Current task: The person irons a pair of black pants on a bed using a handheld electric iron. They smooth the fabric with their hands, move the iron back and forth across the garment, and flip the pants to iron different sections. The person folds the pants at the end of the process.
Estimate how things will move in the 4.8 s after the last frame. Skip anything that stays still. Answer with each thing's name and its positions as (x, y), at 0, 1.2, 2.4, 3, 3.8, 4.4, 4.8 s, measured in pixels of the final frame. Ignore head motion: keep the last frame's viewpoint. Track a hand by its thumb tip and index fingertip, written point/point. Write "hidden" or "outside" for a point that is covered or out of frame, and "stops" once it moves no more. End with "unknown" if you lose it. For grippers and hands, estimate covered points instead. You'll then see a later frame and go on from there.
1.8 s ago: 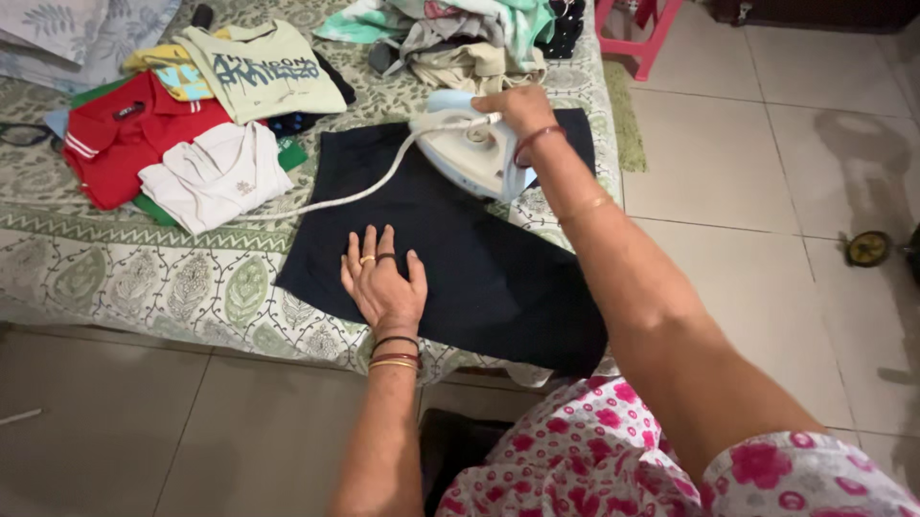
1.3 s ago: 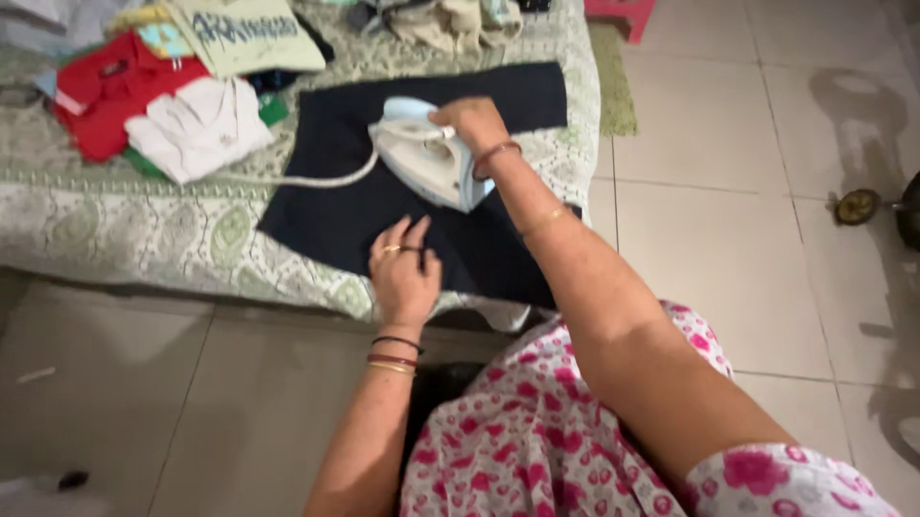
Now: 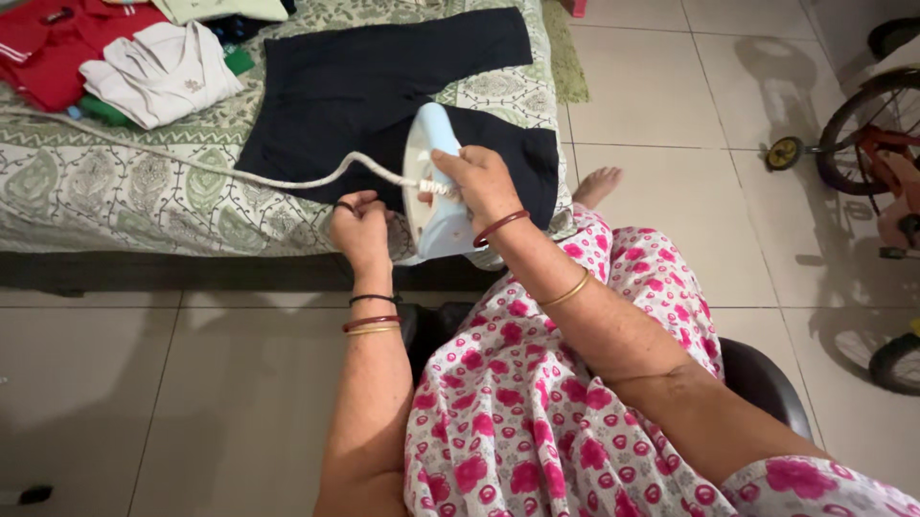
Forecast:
light blue and white electric iron: (437, 187) (469, 193) (383, 189) (325, 169) (321, 139) (323, 94) (330, 108)
left hand: (379, 203)/(375, 196) (343, 210)/(307, 204) (317, 202)/(315, 211) (328, 210)/(307, 214) (321, 217)/(308, 216) stops
right hand: (437, 153)/(438, 168) (466, 183)/(472, 170) (379, 165)/(378, 170) (320, 145)/(315, 145) (311, 106)/(319, 118) (304, 37)/(309, 50) (302, 59)/(311, 77)

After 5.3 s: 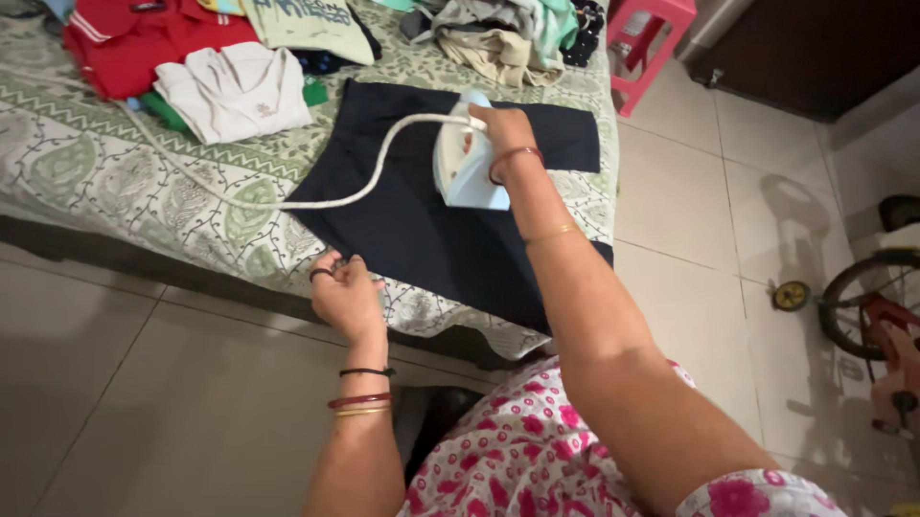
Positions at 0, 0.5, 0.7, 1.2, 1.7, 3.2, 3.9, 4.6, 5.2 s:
light blue and white electric iron: (469, 158) (468, 173) (471, 165) (473, 210) (467, 223) (516, 246) (497, 251) (497, 257) (510, 259)
left hand: (356, 255)/(342, 250) (354, 254)/(339, 250) (355, 256)/(338, 251) (355, 254)/(340, 250) (352, 251)/(336, 248) (398, 248)/(355, 220) (400, 248)/(361, 221) (400, 247)/(363, 220) (406, 250)/(368, 218)
right hand: (470, 105)/(469, 121) (465, 126)/(466, 149) (465, 115)/(464, 137) (470, 170)/(475, 190) (461, 189)/(463, 203) (516, 213)/(513, 225) (497, 228)/(492, 229) (492, 232)/(489, 232) (500, 233)/(499, 238)

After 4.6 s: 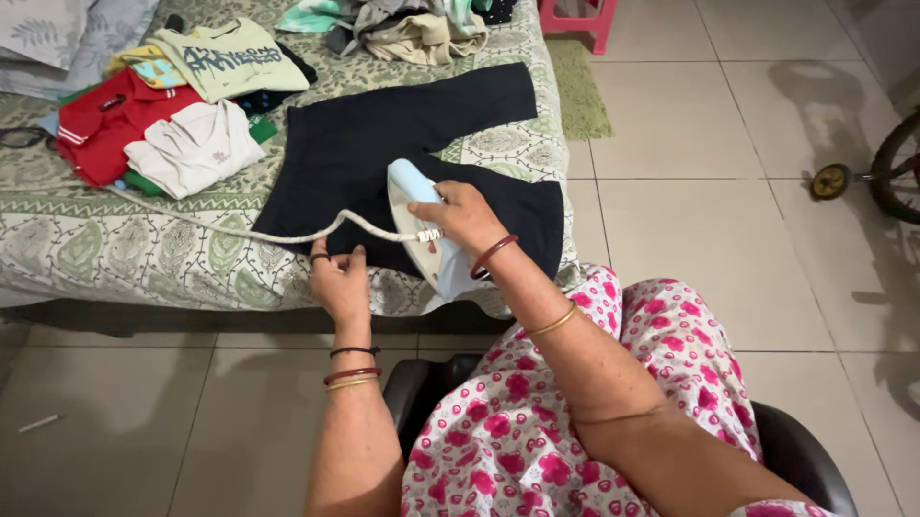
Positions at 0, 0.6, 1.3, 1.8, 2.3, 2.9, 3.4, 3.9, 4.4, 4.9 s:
light blue and white electric iron: (428, 230) (438, 228) (419, 209) (403, 219) (376, 181) (348, 174) (322, 155) (312, 157) (306, 161) (294, 199)
left hand: (361, 248)/(323, 233) (367, 248)/(327, 231) (372, 254)/(331, 234) (334, 239)/(303, 226) (235, 284)/(232, 275) (317, 261)/(274, 250) (330, 261)/(273, 248) (332, 263)/(284, 248) (328, 262)/(283, 248) (306, 262)/(277, 254)
right hand: (412, 209)/(417, 210) (417, 208)/(425, 213) (402, 181)/(405, 190) (387, 193)/(393, 203) (369, 147)/(364, 153) (346, 145)/(343, 158) (319, 121)/(317, 137) (302, 119)/(303, 137) (296, 121)/(296, 140) (285, 160)/(287, 182)

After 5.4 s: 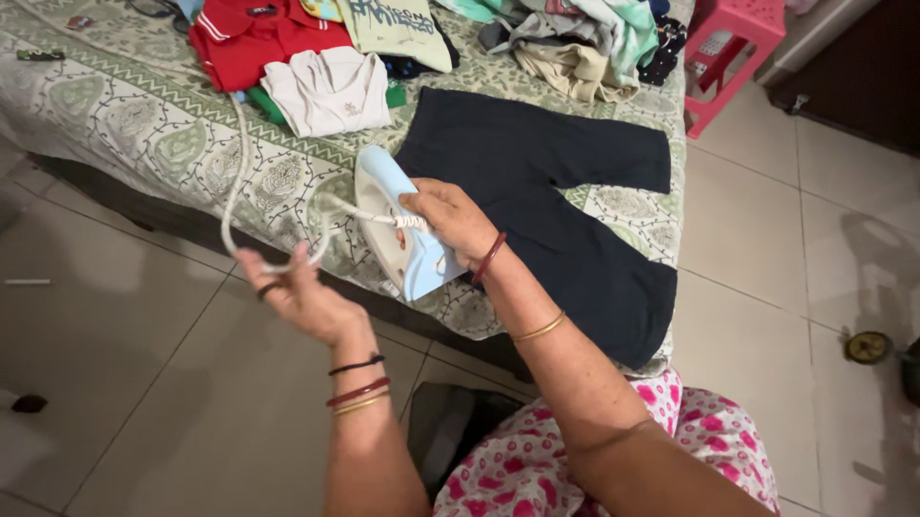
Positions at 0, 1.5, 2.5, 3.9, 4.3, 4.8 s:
light blue and white electric iron: (401, 224) (527, 243) (510, 234) (520, 255) (519, 215) (564, 268)
left hand: (303, 253)/(244, 249) (335, 249)/(307, 228) (510, 275)/(489, 241) (467, 278)/(453, 246) (470, 279)/(455, 245) (477, 278)/(447, 237)
right hand: (404, 199)/(386, 195) (536, 215)/(525, 216) (506, 214)/(494, 211) (506, 211)/(526, 167) (502, 176)/(522, 133) (556, 228)/(582, 184)

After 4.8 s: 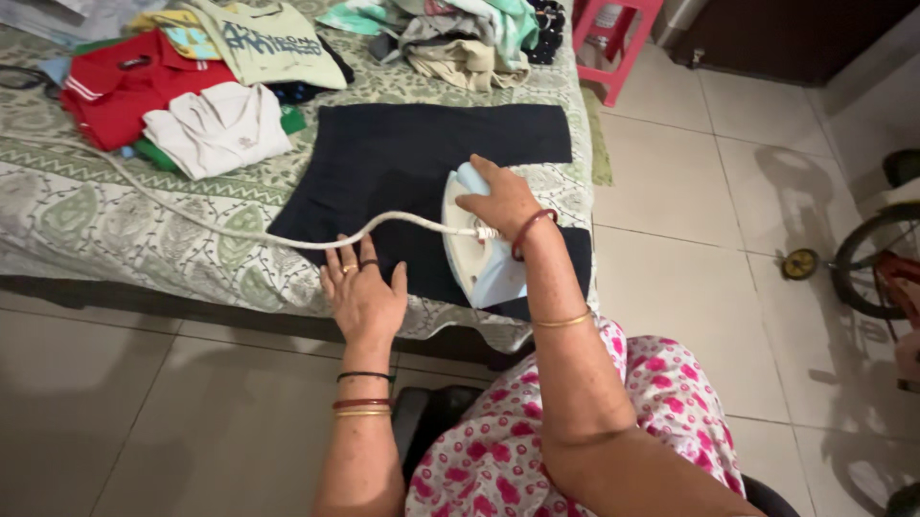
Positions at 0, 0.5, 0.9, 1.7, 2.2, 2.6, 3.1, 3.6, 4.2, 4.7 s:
light blue and white electric iron: (480, 237) (498, 244) (476, 249) (429, 237) (428, 240) (432, 240) (421, 172) (480, 129) (465, 145) (521, 155)
left hand: (401, 266)/(363, 235) (402, 264)/(362, 231) (437, 269)/(423, 229) (453, 280)/(416, 238) (454, 273)/(419, 230) (443, 267)/(416, 232) (413, 186)/(393, 160) (480, 123)/(463, 114) (431, 152)/(420, 137) (426, 151)/(403, 133)
right hand: (461, 201)/(477, 157) (484, 208)/(506, 166) (460, 207)/(480, 171) (417, 213)/(442, 173) (430, 211)/(446, 180) (537, 179)/(536, 168) (549, 182)/(544, 177) (547, 177)/(541, 171) (454, 112)/(479, 84) (512, 123)/(527, 96)

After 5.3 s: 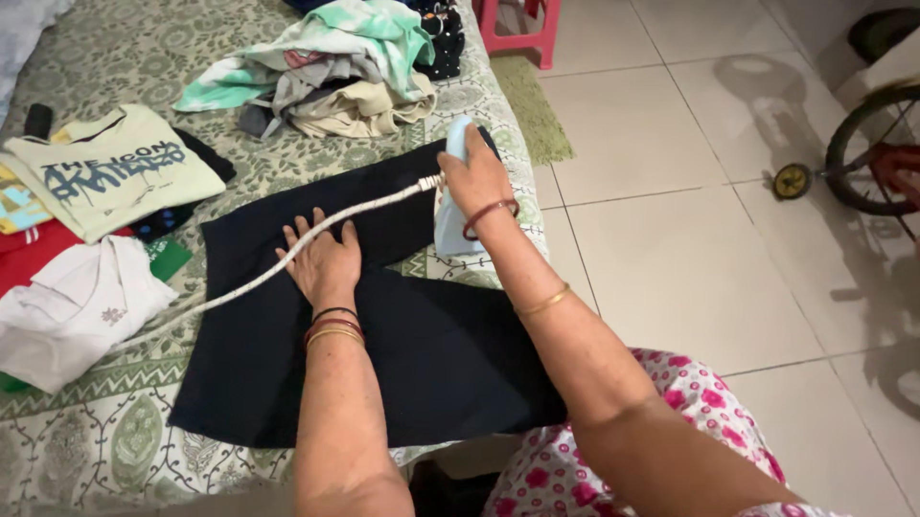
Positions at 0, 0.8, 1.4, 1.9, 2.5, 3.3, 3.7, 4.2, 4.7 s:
light blue and white electric iron: (459, 191) (399, 209) (295, 250) (319, 350) (351, 389) (260, 412) (242, 391) (191, 335) (181, 323)
left hand: (348, 225)/(314, 208) (254, 274)/(217, 258) (205, 285)/(204, 283) (233, 289)/(210, 282) (204, 325)/(213, 325) (213, 356)/(204, 349) (212, 372)/(206, 358) (227, 377)/(218, 381) (230, 377)/(222, 384)
right hand: (443, 158)/(474, 125) (384, 173)/(381, 149) (262, 222)/(267, 180) (295, 331)/(287, 278) (336, 377)/(322, 315) (235, 409)/(229, 341) (211, 382)/(221, 317) (171, 303)/(185, 246) (143, 316)/(152, 247)

